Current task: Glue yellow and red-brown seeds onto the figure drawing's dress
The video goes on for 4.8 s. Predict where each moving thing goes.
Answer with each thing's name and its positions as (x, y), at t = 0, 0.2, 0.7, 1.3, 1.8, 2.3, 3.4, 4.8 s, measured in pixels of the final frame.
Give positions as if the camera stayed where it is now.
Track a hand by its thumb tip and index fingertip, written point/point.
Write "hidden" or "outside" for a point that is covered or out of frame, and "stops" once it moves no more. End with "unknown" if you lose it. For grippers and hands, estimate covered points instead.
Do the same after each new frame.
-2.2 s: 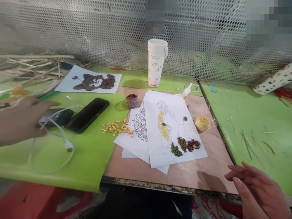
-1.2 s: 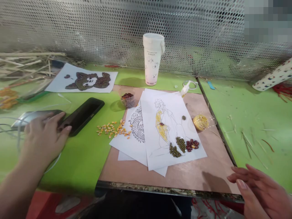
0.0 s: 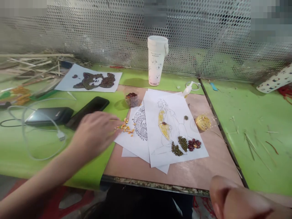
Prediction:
figure drawing sheet with glued seeds: (173, 127) (173, 127) (173, 126) (166, 126) stops
left hand: (118, 128)/(119, 125) (149, 136)/(150, 132) (152, 143)/(149, 133) (141, 138)/(144, 129) (150, 134)/(155, 126) (149, 127)/(153, 126) (148, 127)/(146, 130) (153, 124)/(156, 126)

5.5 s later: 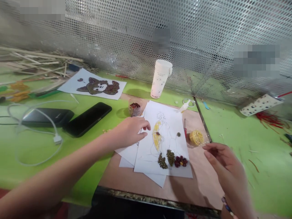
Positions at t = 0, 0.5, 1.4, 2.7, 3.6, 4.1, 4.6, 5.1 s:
small glue bottle with yellow label: (184, 107) (184, 113) (183, 131) (166, 127) (163, 128) (161, 127) stops
left hand: (145, 133)/(148, 132) (147, 151)/(146, 142) (146, 142)/(145, 139) (147, 141)/(146, 141) (145, 147)/(145, 141) stops

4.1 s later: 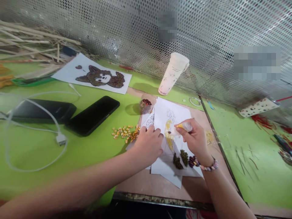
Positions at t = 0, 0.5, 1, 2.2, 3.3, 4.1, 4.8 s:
right hand: (176, 126)/(179, 129) (176, 125)/(180, 128) (177, 124)/(181, 128) (174, 124)/(181, 129) (177, 123)/(181, 126) (174, 120)/(179, 126) (175, 120)/(178, 125)

